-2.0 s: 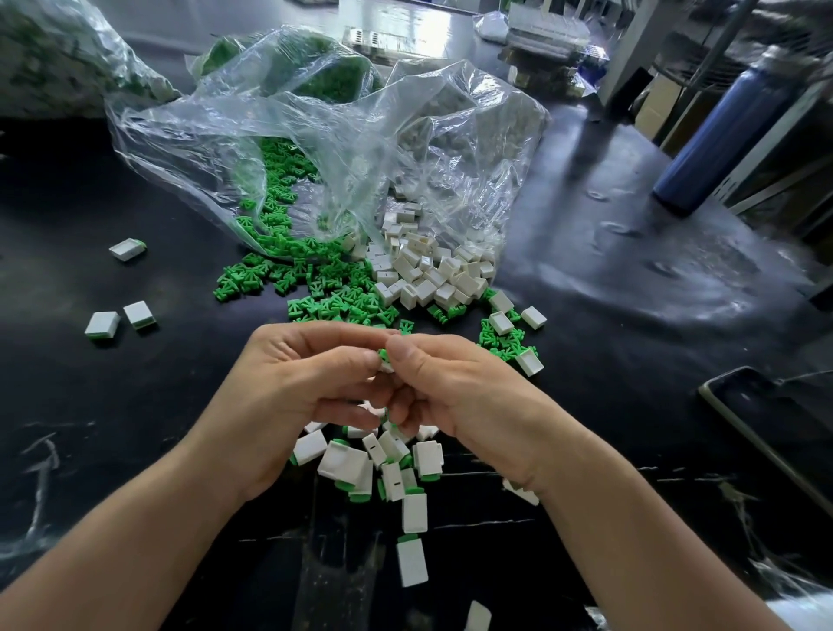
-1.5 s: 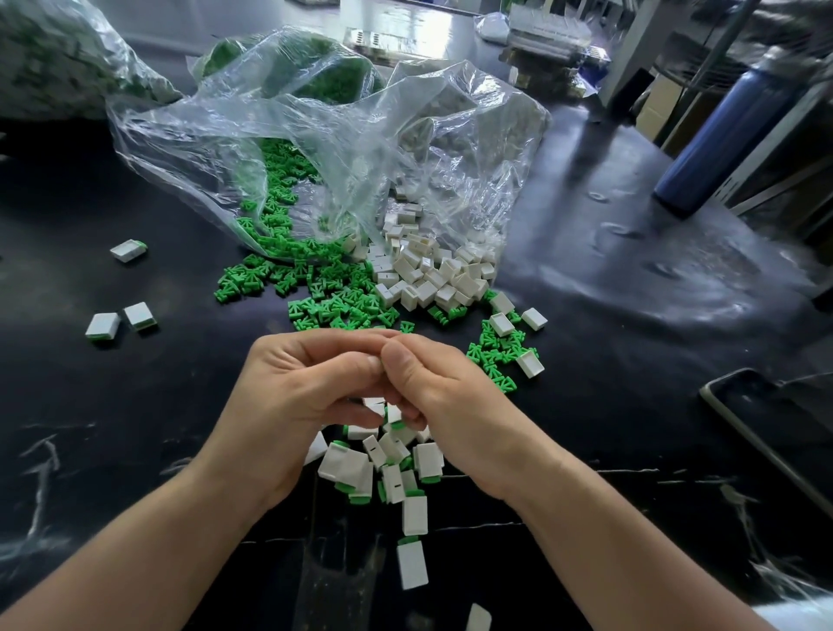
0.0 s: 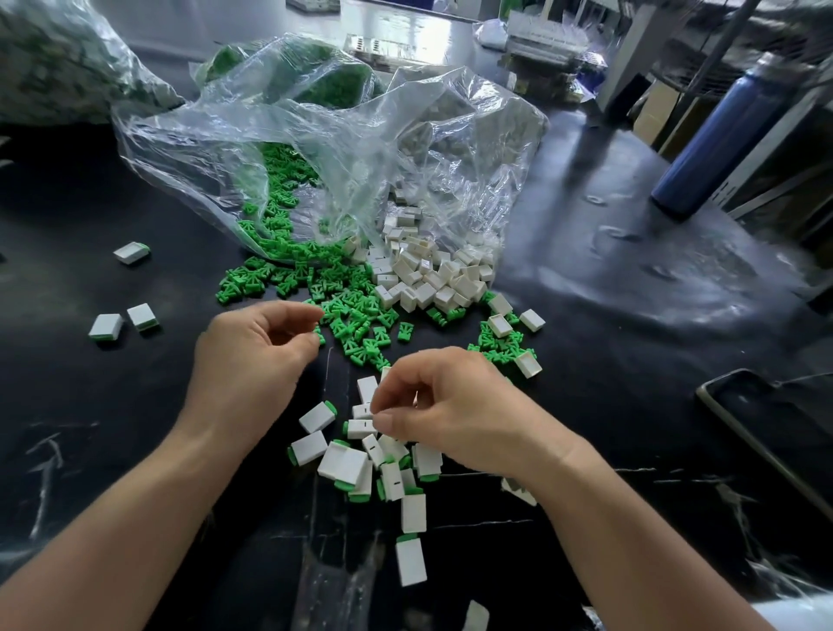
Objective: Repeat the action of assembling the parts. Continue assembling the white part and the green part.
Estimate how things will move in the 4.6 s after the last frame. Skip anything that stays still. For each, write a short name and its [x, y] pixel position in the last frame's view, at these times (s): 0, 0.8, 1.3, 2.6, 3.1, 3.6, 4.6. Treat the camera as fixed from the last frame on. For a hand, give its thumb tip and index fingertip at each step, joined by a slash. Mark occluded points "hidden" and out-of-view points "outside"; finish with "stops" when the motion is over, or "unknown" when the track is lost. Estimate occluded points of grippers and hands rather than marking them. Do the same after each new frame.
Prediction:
white plastic housing: [500, 327] [499, 323] [420, 338] [378, 358] [379, 350] [384, 360] hidden
green plastic clip: [319, 334] [318, 356] [386, 359] [408, 330] [399, 334] [396, 353] hidden
left hand: [319, 329]/[334, 309] [319, 355]/[330, 332] [383, 360]/[401, 338] [403, 378]/[370, 371] [400, 374]/[402, 357] [401, 377]/[402, 360] [387, 368]/[394, 348]
right hand: [361, 414]/[371, 417] [491, 316]/[501, 308] [419, 338]/[409, 311] [407, 328]/[400, 316] [397, 335]/[383, 320] [398, 342]/[386, 336] [387, 351]/[359, 328]

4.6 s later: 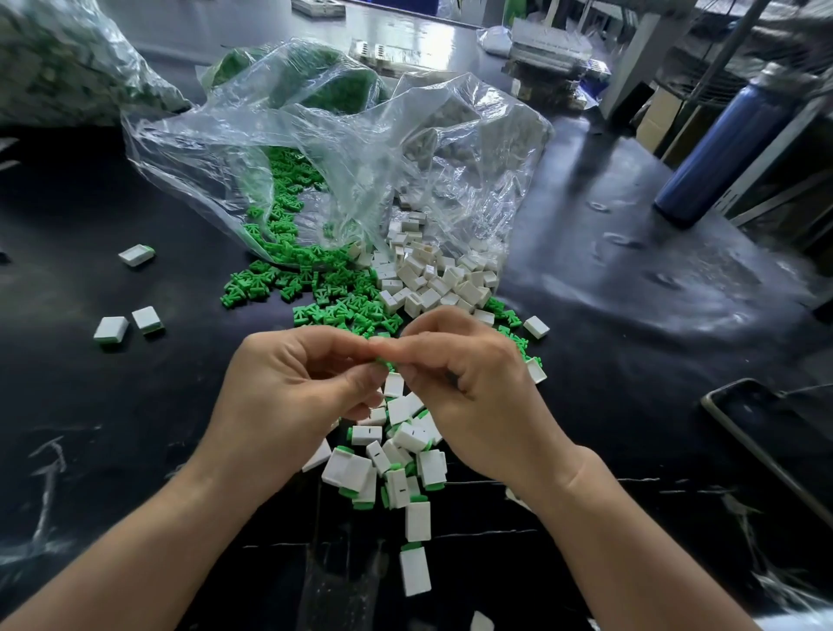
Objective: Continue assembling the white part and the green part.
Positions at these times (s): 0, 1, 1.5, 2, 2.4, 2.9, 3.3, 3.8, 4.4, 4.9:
green plastic clip: hidden hidden hidden [401, 372] [402, 364] [402, 353] [399, 360] hidden hidden hidden
left hand: [393, 375]/[400, 355] [411, 383]/[425, 346] [421, 393]/[423, 364] [418, 404]/[417, 363] [413, 384]/[417, 357] [422, 384]/[406, 351] [430, 393]/[430, 346] [416, 380]/[425, 367] [421, 390]/[418, 344] [410, 379]/[413, 361]
right hand: [393, 358]/[364, 334] [395, 345]/[384, 403] [385, 340]/[392, 402] [397, 339]/[371, 398] [377, 345]/[377, 387] [397, 328]/[386, 390] [377, 336]/[368, 388] [392, 345]/[358, 409] [373, 353]/[394, 393] [362, 343]/[382, 397]

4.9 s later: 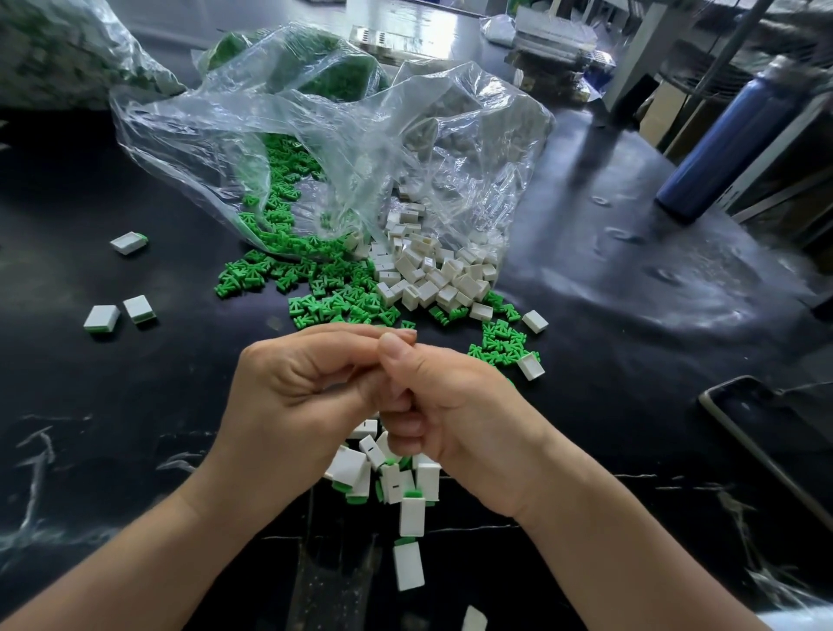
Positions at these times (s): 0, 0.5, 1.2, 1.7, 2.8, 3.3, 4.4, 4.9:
left hand: [407, 374]/[411, 355] [388, 371]/[421, 345] [425, 401]/[436, 337] [411, 374]/[426, 351] [403, 369]/[434, 331] [403, 373]/[435, 330] [425, 374]/[423, 352] [395, 374]/[419, 340]
right hand: [359, 336]/[379, 391] [404, 324]/[366, 369] [400, 334]/[342, 379] [405, 314]/[368, 378] [384, 326]/[358, 373] [385, 326]/[346, 376] [396, 332]/[382, 410] [392, 331]/[379, 411]

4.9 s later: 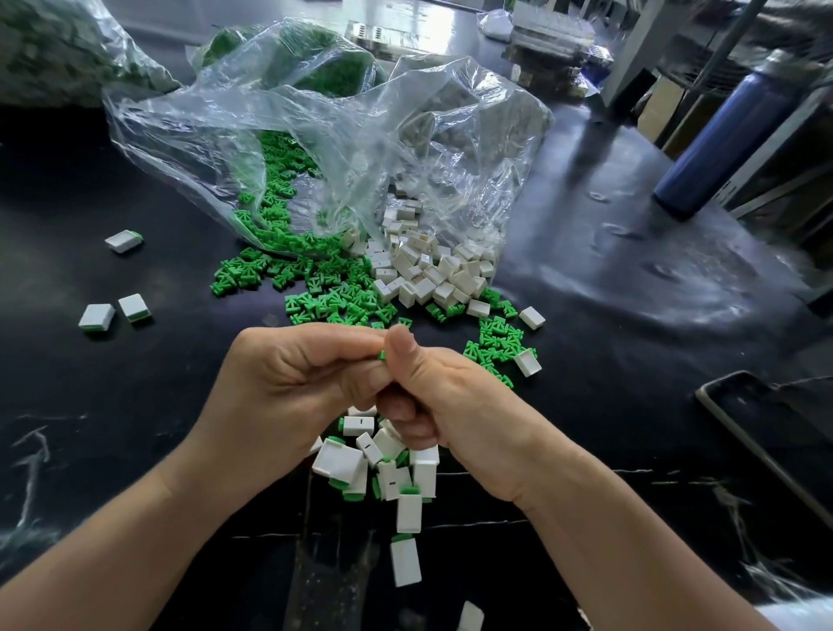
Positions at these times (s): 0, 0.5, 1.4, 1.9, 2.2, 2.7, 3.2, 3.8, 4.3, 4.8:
green plastic clip: [383, 356] [385, 361] hidden hidden hidden [389, 359] [399, 344] [404, 367] [402, 359] [396, 359]
left hand: [391, 371]/[415, 336] [406, 379]/[418, 358] [420, 380]/[412, 352] [410, 377]/[437, 356] [396, 370]/[411, 348] [384, 381]/[409, 355] [409, 387]/[421, 360] [399, 386]/[417, 363] [396, 383]/[421, 342] [393, 372]/[410, 344]
right hand: [387, 327]/[376, 407] [377, 323]/[346, 424] [388, 309]/[386, 392] [373, 337]/[383, 401] unknown

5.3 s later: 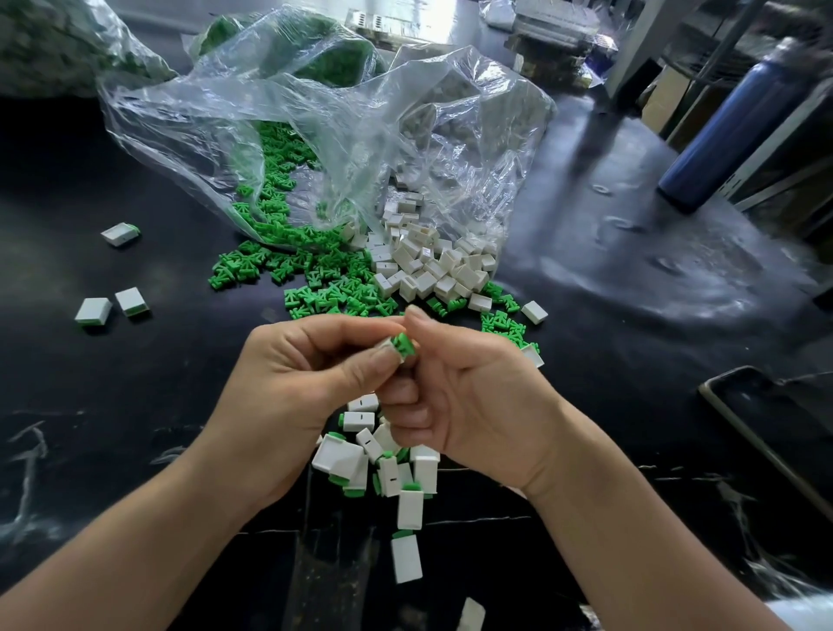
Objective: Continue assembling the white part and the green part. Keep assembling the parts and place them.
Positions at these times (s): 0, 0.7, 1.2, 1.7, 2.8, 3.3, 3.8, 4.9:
white plastic housing: [394, 351] [390, 368] [386, 356] [383, 344] [370, 406] stops
green plastic clip: [404, 345] hidden hidden [383, 322] [351, 403] stops
white plastic housing: [532, 356] [532, 356] [532, 356] [532, 356] hidden [524, 353] [472, 315] [388, 341]
left hand: [430, 399]/[423, 340] [385, 370]/[420, 355] [386, 368]/[424, 351] [374, 341]/[402, 326] [337, 334]/[353, 281] [313, 340]/[327, 327] [333, 339]/[321, 337] [394, 357]/[384, 332]
right hand: [400, 308]/[365, 346] [374, 340]/[341, 384] [368, 342]/[327, 348] [384, 338]/[372, 367] [411, 349]/[412, 359] [507, 355]/[508, 337] [442, 322]/[462, 319] [394, 326]/[392, 324]

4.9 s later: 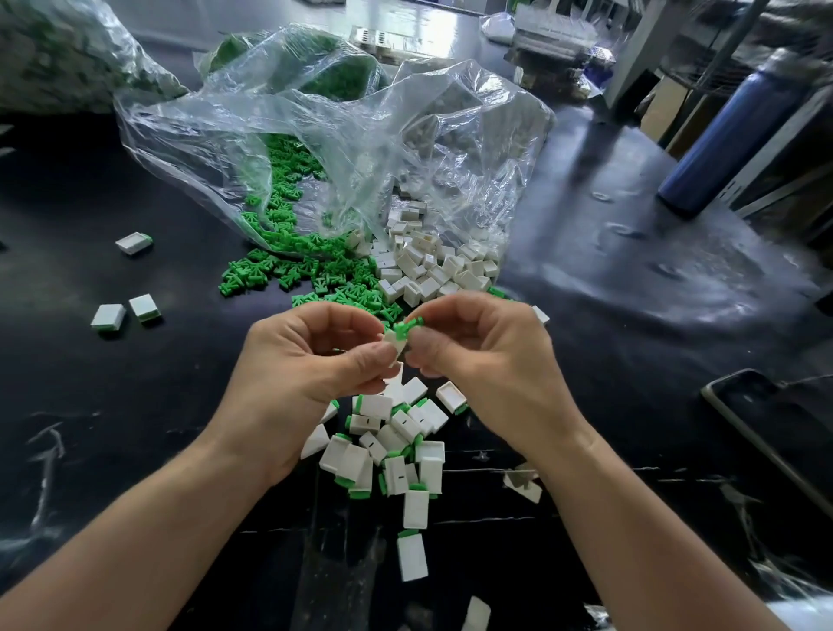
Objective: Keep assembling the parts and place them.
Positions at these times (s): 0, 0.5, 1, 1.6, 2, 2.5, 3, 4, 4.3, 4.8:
white plastic housing: [394, 342] [387, 340] [390, 349] hidden hidden hidden hidden [405, 357] [400, 361] hidden
green plastic clip: [407, 328] [408, 328] [400, 345] [392, 342] [396, 337] [401, 356] [396, 363] [401, 342] [398, 348] hidden
left hand: [400, 358]/[390, 335] [402, 359]/[405, 328] [404, 364]/[407, 344] [406, 365]/[414, 352] [403, 361]/[415, 331] [414, 375]/[427, 339] [428, 384]/[429, 351] [403, 363]/[421, 338] [391, 358]/[424, 338] [408, 382]/[423, 346]
right hand: [400, 330]/[397, 327] [409, 323]/[402, 306] [396, 332]/[385, 323] [400, 337]/[373, 312] [408, 308]/[376, 326] [400, 325]/[384, 394] [383, 325]/[398, 388] [391, 322]/[394, 366] [388, 333]/[379, 376] [384, 344]/[340, 351]

